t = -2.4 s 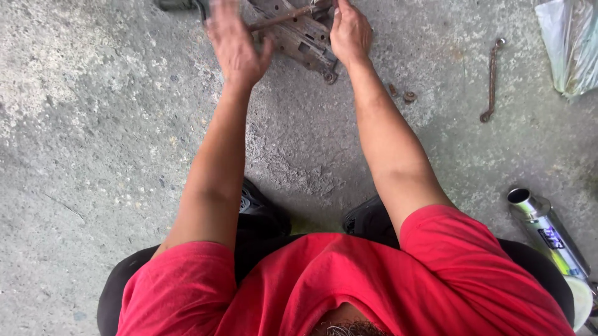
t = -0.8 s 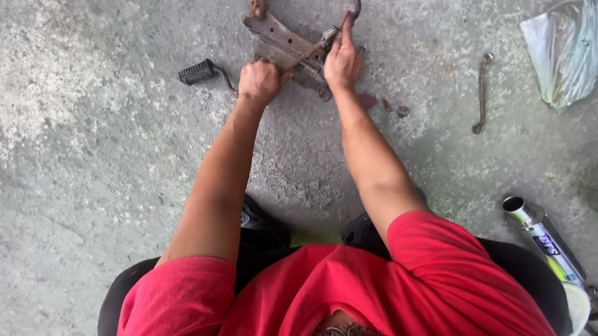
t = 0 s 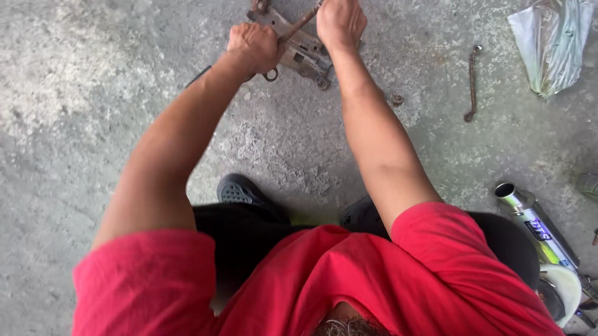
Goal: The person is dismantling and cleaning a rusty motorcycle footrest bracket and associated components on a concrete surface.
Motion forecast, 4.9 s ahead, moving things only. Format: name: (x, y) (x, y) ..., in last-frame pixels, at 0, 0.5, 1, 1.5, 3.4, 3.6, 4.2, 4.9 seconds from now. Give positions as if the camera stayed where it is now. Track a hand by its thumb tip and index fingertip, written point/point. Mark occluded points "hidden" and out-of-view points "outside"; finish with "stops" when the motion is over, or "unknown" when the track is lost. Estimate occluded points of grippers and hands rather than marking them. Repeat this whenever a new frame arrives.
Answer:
rusty footrest bar with black rubber pegs: (297, 26) (286, 25) (283, 17) (283, 14) (284, 21) (283, 15) (283, 17) (281, 21)
left hand: (287, 47)/(266, 53) (276, 45)/(259, 58) (277, 36)/(258, 57) stops
right hand: outside/(334, 1) outside unknown

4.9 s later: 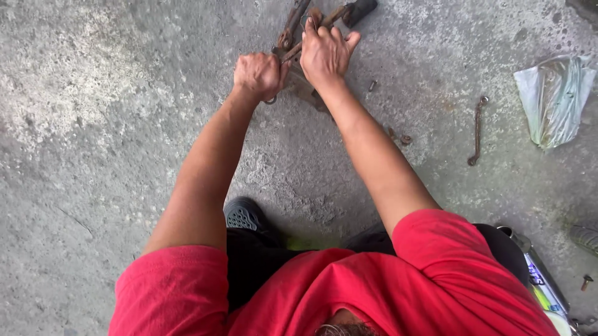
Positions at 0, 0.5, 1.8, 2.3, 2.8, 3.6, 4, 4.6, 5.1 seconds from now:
small folded piece of sandpaper: (313, 19) hidden (316, 16) (322, 7) (313, 20) (321, 21) (325, 21) hidden hidden
right hand: (309, 25)/(312, 16) (313, 17)/(318, 23) (313, 23)/(319, 13) (313, 13)/(322, 2) (309, 26)/(315, 11) (330, 18)/(329, 26) (331, 17)/(331, 28) (321, 26)/(328, 26) (310, 40)/(307, 33)

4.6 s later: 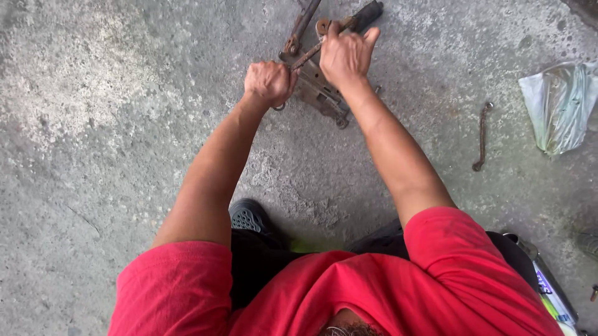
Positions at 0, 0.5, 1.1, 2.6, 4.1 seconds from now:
rusty footrest bar with black rubber pegs: (306, 57) (302, 54) (306, 48) (302, 49) (280, 56)
left hand: (299, 67)/(277, 87) (296, 66)/(275, 83) (294, 63)/(274, 79) (292, 64)/(271, 81) (248, 80)/(250, 67)
right hand: (329, 30)/(335, 31) (317, 44)/(315, 37) (335, 21)/(338, 7) (353, 4)/outside (348, 48)/(354, 30)

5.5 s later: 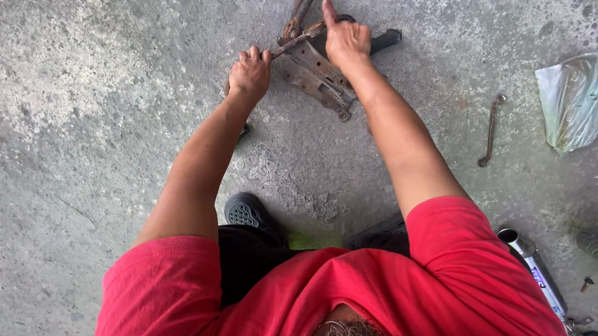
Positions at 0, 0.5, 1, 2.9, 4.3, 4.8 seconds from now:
rusty footrest bar with black rubber pegs: (292, 44) (292, 43) (291, 42) (295, 48) (296, 59) (297, 52)
left hand: (257, 69)/(260, 58) (260, 69)/(260, 59) (260, 69)/(259, 61) (288, 78)/(274, 82) (293, 81)/(278, 86) (294, 81)/(279, 85)
right hand: (338, 33)/(329, 1) (341, 39)/(340, 1) (340, 41)/outside (321, 10)/(321, 22) (311, 24)/(319, 6) (314, 25)/(314, 8)

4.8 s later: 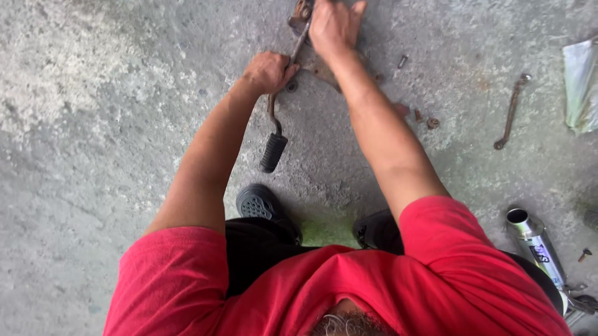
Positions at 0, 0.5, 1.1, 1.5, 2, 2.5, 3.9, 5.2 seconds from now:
rusty footrest bar with black rubber pegs: (301, 42) (299, 45) (300, 49) (298, 52) (299, 57) (298, 62) (321, 65) (306, 66)
left hand: (297, 73)/(283, 77) (298, 75)/(282, 81) (296, 73)/(282, 78) (297, 73)/(280, 79) (299, 77)/(281, 70) (293, 97)/(282, 104) (276, 97)/(268, 92) (273, 88)/(264, 89)
right hand: (318, 13)/outside (317, 1)/(315, 3) (315, 29)/(313, 19) (312, 39)/(312, 11) (312, 52)/(306, 26) (322, 54)/(307, 33) (304, 76)/(303, 60) (319, 71)/(321, 51)

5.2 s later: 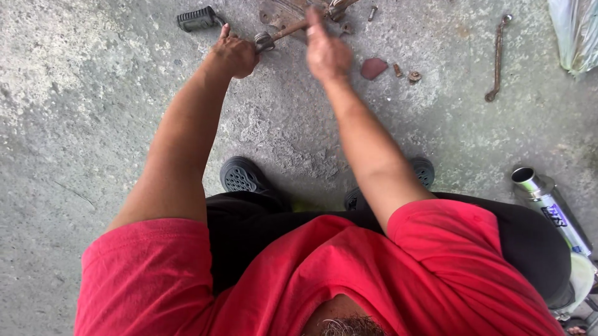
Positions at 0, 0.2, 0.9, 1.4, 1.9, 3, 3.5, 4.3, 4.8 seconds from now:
rusty footrest bar with black rubber pegs: (292, 29) (298, 30) (299, 28) (301, 30) (301, 36) (300, 35) (300, 34) (301, 30) (304, 34)
small folded piece of sandpaper: hidden hidden (324, 14) (336, 6) hidden outside outside outside outside
left hand: (259, 58)/(250, 60) (261, 57)/(251, 54) (271, 58)/(251, 43) (272, 47)/(267, 27) (265, 54)/(261, 56) (275, 54)/(256, 61) (276, 54)/(257, 61) (277, 51)/(260, 63) (278, 52)/(262, 58)
right hand: (307, 32)/(307, 8) (288, 46)/(289, 18) (319, 36)/(321, 8) (331, 23)/outside (359, 26)/outside outside outside outside outside

